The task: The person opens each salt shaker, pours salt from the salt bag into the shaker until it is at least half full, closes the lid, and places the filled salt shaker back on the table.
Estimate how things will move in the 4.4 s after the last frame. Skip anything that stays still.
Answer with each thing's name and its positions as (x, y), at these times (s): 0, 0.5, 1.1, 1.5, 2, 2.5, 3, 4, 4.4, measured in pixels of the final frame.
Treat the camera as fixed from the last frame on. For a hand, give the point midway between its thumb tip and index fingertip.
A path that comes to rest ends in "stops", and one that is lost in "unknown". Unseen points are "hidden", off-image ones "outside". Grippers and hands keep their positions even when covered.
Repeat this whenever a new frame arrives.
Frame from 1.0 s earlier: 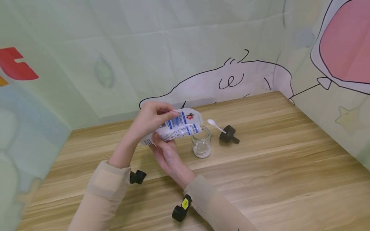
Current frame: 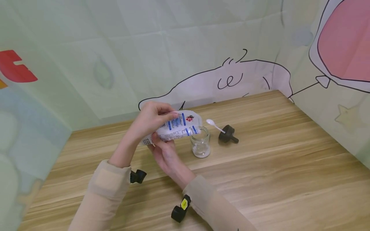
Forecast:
white and blue salt bag: (172, 128) (171, 128) (171, 127) (168, 125) (168, 126) (169, 127) (170, 126) (165, 123) (166, 125)
left hand: (172, 117) (172, 117) (170, 114) (166, 111) (166, 113) (168, 115) (169, 114) (163, 111) (166, 113)

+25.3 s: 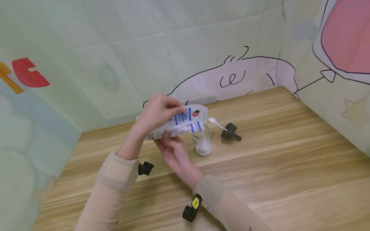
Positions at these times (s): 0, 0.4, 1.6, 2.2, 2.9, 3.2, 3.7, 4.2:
right hand: (158, 128) (164, 124) (170, 121) (163, 123) (161, 127) stops

